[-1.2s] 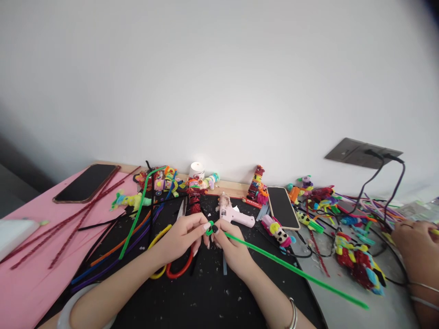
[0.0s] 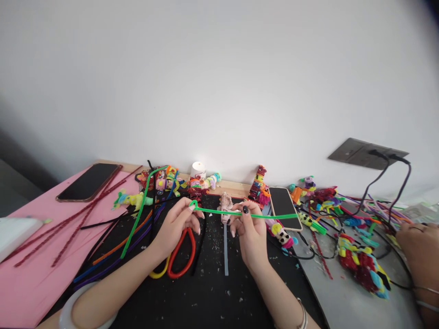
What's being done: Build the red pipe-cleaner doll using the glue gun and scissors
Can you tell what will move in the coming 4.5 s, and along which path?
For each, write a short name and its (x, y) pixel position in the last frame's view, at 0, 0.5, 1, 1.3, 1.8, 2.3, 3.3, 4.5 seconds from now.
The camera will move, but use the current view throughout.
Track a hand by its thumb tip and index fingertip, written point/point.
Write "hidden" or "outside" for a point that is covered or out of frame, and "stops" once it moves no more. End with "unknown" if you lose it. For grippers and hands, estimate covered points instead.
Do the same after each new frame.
green pipe cleaner: (237, 214) (218, 242) (224, 245) (223, 244) (219, 251) (205, 252) (193, 289) (207, 203)
left hand: (196, 205)/(195, 213) (202, 208)/(199, 207) (209, 216)/(204, 212) (209, 215)/(205, 212) (207, 216)/(202, 210) (205, 218)/(207, 218) (213, 242)/(205, 253) (215, 237)/(205, 246)
right hand: (244, 209)/(242, 208) (230, 217)/(215, 233) (239, 210)/(228, 222) (237, 212)/(224, 232) (219, 224)/(213, 242) (214, 226)/(205, 230) (211, 232)/(213, 229) (211, 236)/(217, 234)

